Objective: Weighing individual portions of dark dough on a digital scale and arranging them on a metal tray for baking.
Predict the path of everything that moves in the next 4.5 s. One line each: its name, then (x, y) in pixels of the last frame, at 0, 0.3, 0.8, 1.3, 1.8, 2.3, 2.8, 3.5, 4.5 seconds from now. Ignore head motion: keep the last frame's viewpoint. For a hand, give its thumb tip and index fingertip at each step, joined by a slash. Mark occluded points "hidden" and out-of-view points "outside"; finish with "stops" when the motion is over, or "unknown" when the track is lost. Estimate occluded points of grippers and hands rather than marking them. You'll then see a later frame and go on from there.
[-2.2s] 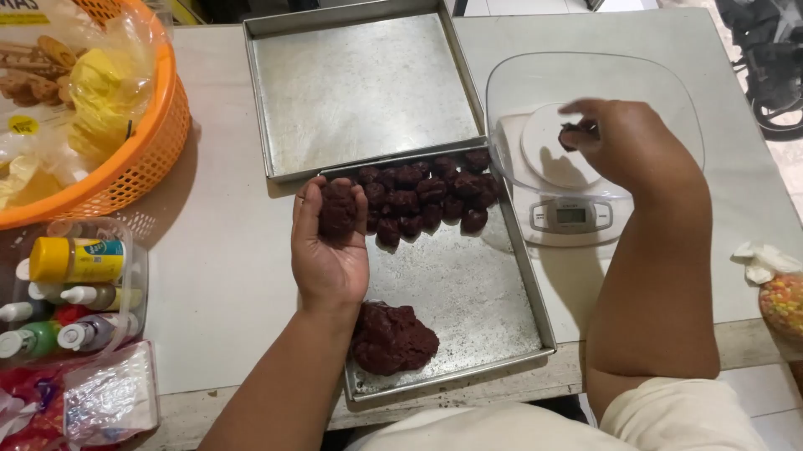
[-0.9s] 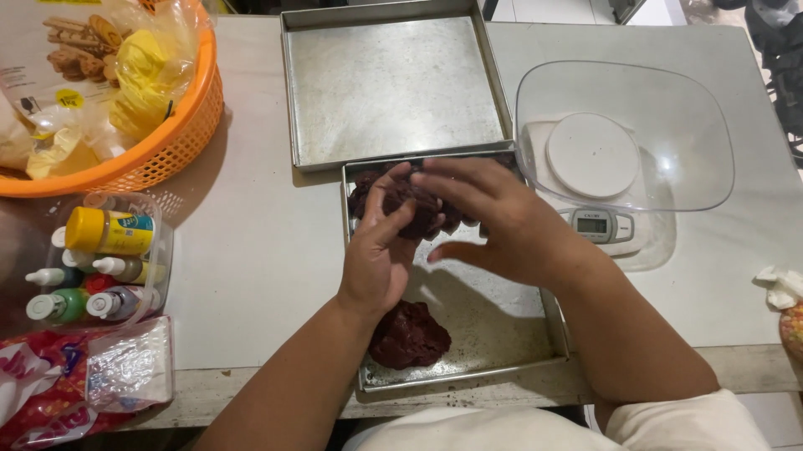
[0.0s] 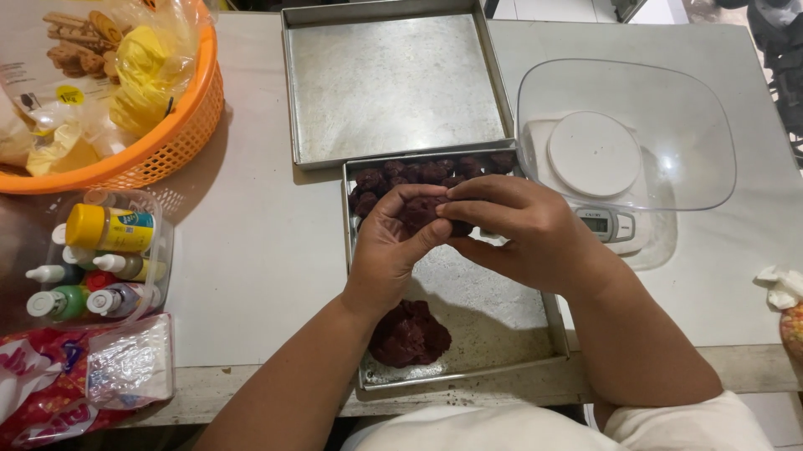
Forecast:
hand-sized lump of dark red dough: (424, 214) (422, 217) (425, 216) (425, 212) (415, 205) stops
small dark red dough portion: hidden hidden (478, 209) (479, 229) (450, 236) (478, 197) (498, 191) (545, 165) (607, 174)
left hand: (446, 226)/(444, 196) (446, 222)/(442, 200) (429, 219)/(430, 196) (418, 211)/(432, 184) (385, 194)/(416, 174) (379, 190)/(411, 168) (384, 191)/(414, 171) (390, 195)/(416, 174) (393, 197)/(415, 175)
right hand: (446, 240)/(446, 212) (454, 229)/(450, 209) (486, 208)/(466, 187) (488, 228)/(464, 216) (453, 241)/(424, 210) (500, 191)/(468, 168) (519, 164)/(486, 168) (552, 172)/(550, 145) (698, 111)/(703, 113)

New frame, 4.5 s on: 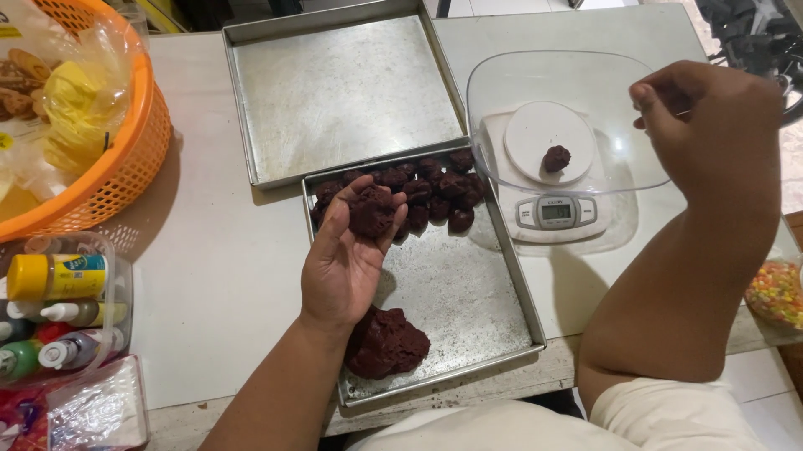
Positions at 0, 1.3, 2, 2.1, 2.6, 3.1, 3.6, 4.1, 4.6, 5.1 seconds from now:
hand-sized lump of dark red dough: (371, 212) (374, 214) (374, 214) (375, 213) (390, 220) (381, 218) (370, 217) (370, 217) (376, 219) (388, 224)
left hand: (345, 209)/(368, 183) (349, 211)/(370, 185) (349, 210)/(370, 185) (348, 210)/(371, 185) (363, 214)/(389, 188) (351, 217)/(386, 190) (338, 209)/(368, 185) (340, 209)/(368, 185) (345, 211)/(373, 187) (362, 214)/(389, 193)
right hand: (635, 91)/(639, 93) (582, 152)/(575, 140) (579, 153)/(567, 158) (584, 154)/(564, 162) (529, 138)/(523, 123) (392, 239)/(382, 239) (638, 109)/(628, 104) (556, 161)/(570, 150) (576, 158)/(564, 161) (449, 201)/(449, 192)

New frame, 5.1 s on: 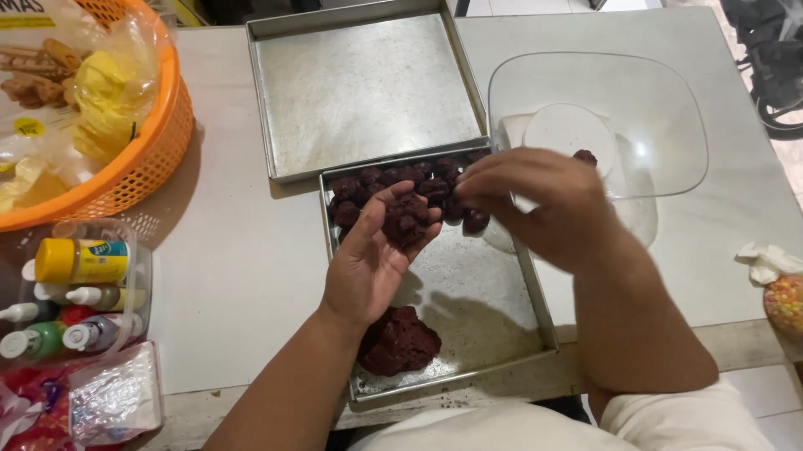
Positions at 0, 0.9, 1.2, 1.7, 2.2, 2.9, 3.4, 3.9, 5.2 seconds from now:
hand-sized lump of dark red dough: (405, 219) (373, 210) (367, 208) (359, 209) (305, 197) (374, 225) (397, 252) (352, 214) (310, 190)
left hand: (380, 208)/(407, 188) (345, 194)/(371, 184) (339, 193)/(365, 182) (334, 191)/(354, 180) (281, 179)/(294, 169) (353, 214)/(375, 200) (379, 228)/(418, 225) (316, 194)/(356, 188) (277, 181)/(312, 158)
right hand: (468, 198)/(469, 188) (677, 117)/(668, 110) (651, 149)/(630, 147) (637, 142)/(606, 139) (586, 174)/(587, 163) (616, 143)/(609, 128) (434, 253)/(406, 238) (668, 108)/(662, 93) (456, 187)/(432, 169)

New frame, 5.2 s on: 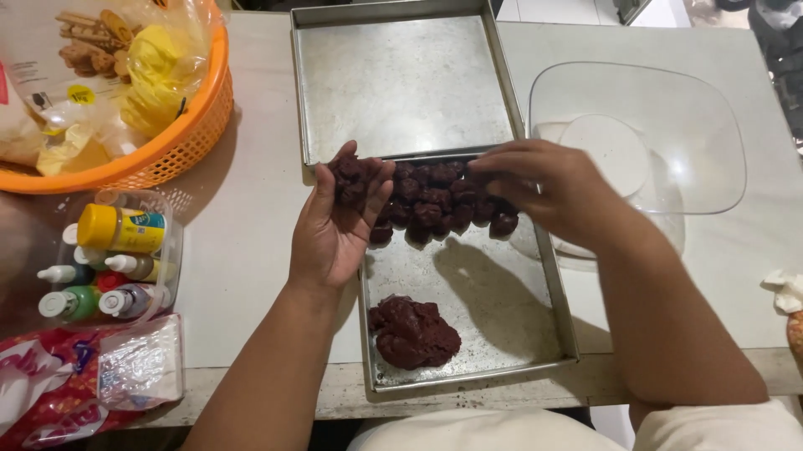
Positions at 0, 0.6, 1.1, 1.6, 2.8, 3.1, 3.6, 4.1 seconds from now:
hand-sized lump of dark red dough: (350, 180) (443, 240) (462, 246) (457, 254) (456, 257) (450, 252) (428, 237) (426, 236)
small dark red dough portion: hidden hidden hidden hidden (505, 256) (492, 246) (495, 249) (500, 253)
left hand: (321, 168)/(354, 149) (450, 243)/(452, 211) (473, 259)/(460, 226) (479, 268)/(470, 236) (477, 267)/(469, 242) (462, 255)/(463, 231) (431, 234)/(436, 214) (429, 232)/(434, 214)
right hand: (495, 189)/(473, 169) (462, 262)/(463, 209) (473, 264)/(471, 245) (473, 273)/(474, 253) (483, 268)/(481, 248) (497, 249)/(487, 229) (511, 248)/(503, 242) (511, 252)/(504, 244)

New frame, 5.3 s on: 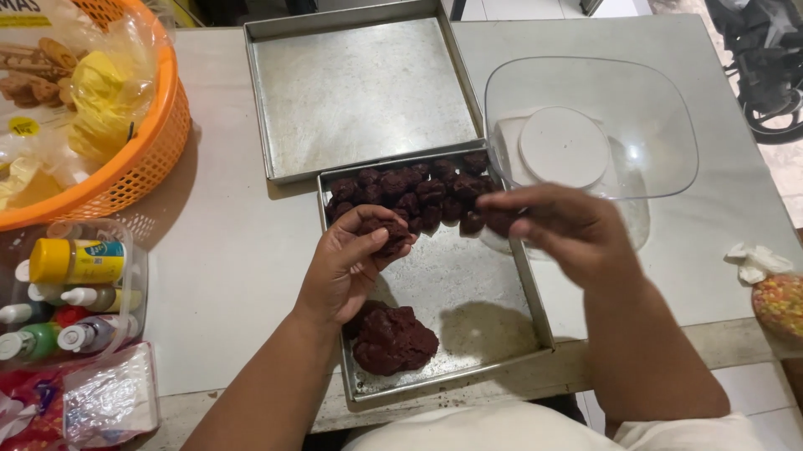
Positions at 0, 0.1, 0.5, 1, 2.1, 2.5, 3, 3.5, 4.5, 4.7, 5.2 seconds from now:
small dark red dough portion: (499, 218) (549, 156) (566, 162) (565, 163) (565, 163) (564, 163) (562, 163) (566, 162) (574, 156) stops
left hand: (386, 231)/(391, 215) (388, 232)/(391, 218) (389, 233)/(392, 218) (390, 235)/(393, 220) (389, 234)/(392, 220) (388, 236)/(393, 221) (388, 235)/(393, 221) (387, 235)/(392, 220) (396, 238)/(411, 214) (388, 232)/(415, 209) (390, 235)/(402, 218)
right hand: (511, 229)/(498, 202) (556, 179)/(553, 142) (572, 166)/(569, 135) (670, 123)/(672, 118) (624, 154)/(609, 148) (579, 169)/(572, 162) (568, 169)/(569, 153) (588, 159)/(572, 159) (419, 247)/(406, 246) (421, 239)/(405, 233) (597, 135)/(585, 132)

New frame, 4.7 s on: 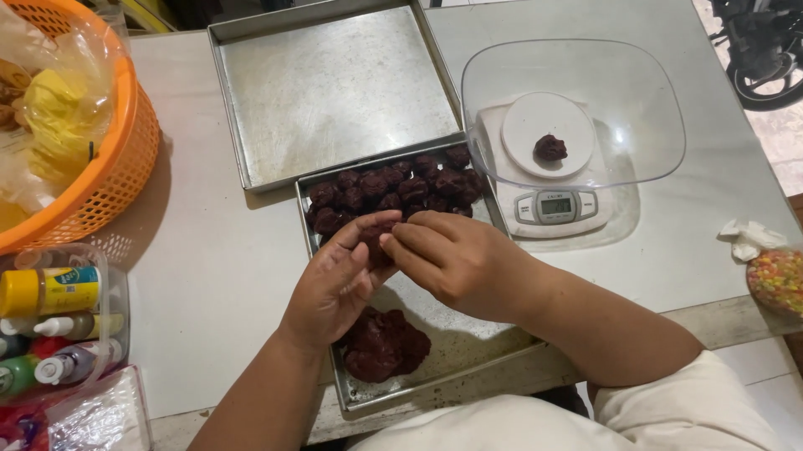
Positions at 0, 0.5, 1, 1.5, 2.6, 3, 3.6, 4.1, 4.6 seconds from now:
hand-sized lump of dark red dough: (376, 242) (366, 242) (332, 219) (338, 223) (377, 247) (331, 222) (299, 205) (301, 206) (312, 206)
small dark red dough portion: (550, 148) (550, 148) (550, 148) (548, 149) (549, 150) (549, 150) (541, 126) (473, 147) (428, 152)
left hand: (365, 241)/(394, 212) (368, 243)/(380, 223) (327, 218)/(332, 198) (336, 221)/(340, 201) (373, 246)/(398, 227) (335, 224)/(336, 199) (295, 202)/(295, 184) (297, 203)/(296, 184) (304, 205)/(304, 183)
right hand: (397, 247)/(381, 242) (574, 125)/(561, 123) (597, 140)/(587, 133) (571, 149)/(562, 147) (397, 260)/(389, 264) (567, 131)/(545, 125) (543, 138)/(537, 122) (506, 156)/(479, 125) (443, 157)/(430, 134)

